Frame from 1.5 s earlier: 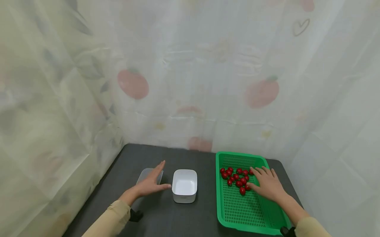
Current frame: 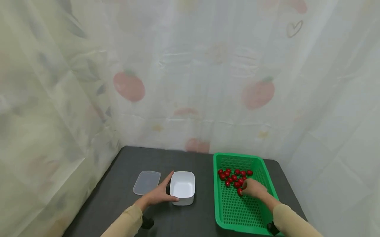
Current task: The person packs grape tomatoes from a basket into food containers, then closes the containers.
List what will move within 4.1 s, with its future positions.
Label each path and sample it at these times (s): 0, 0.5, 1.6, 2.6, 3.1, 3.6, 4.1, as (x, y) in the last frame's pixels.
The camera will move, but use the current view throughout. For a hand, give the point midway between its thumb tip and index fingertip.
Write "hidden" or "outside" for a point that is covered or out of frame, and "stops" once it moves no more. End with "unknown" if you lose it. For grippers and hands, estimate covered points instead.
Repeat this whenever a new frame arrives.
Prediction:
red grape tomato: (240, 192) (240, 192) (238, 192) (238, 194) (235, 178) (213, 168) (192, 171)
right hand: (240, 193) (241, 193) (238, 193) (237, 196) (231, 180) (210, 168) (188, 171)

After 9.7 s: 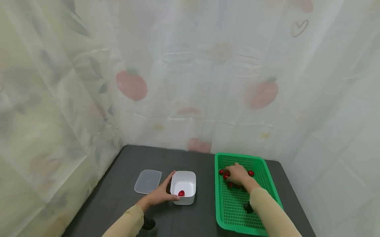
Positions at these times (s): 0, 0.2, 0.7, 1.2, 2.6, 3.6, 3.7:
red grape tomato: (226, 177) (227, 171) (219, 161) (202, 163) (180, 182) (179, 185) (179, 185)
right hand: (221, 177) (223, 172) (214, 163) (197, 163) (175, 184) (178, 176) unknown

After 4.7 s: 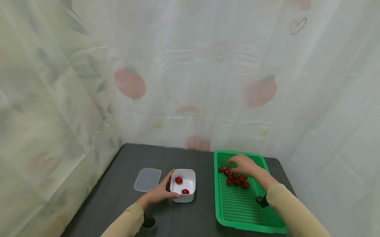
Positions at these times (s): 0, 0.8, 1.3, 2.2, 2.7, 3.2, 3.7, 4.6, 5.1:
red grape tomato: (246, 185) (246, 185) (246, 185) (245, 189) (245, 187) (232, 173) (209, 168) (183, 175) (181, 177)
right hand: (225, 169) (242, 182) (242, 185) (243, 190) (242, 188) (228, 174) (204, 169) (179, 177) (175, 183)

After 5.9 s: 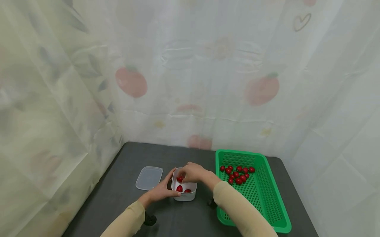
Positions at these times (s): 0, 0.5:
right hand: (176, 181) (187, 173)

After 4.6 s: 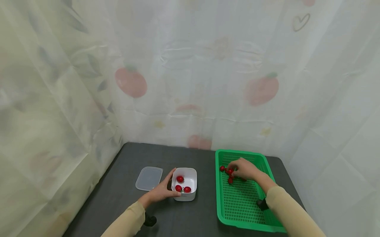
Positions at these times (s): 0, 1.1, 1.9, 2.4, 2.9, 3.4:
red grape tomato: (230, 172) (197, 169) (189, 174) (189, 176) (186, 185) (186, 185)
right hand: (226, 172) (193, 170) (184, 175) (184, 177) (185, 179) (188, 173)

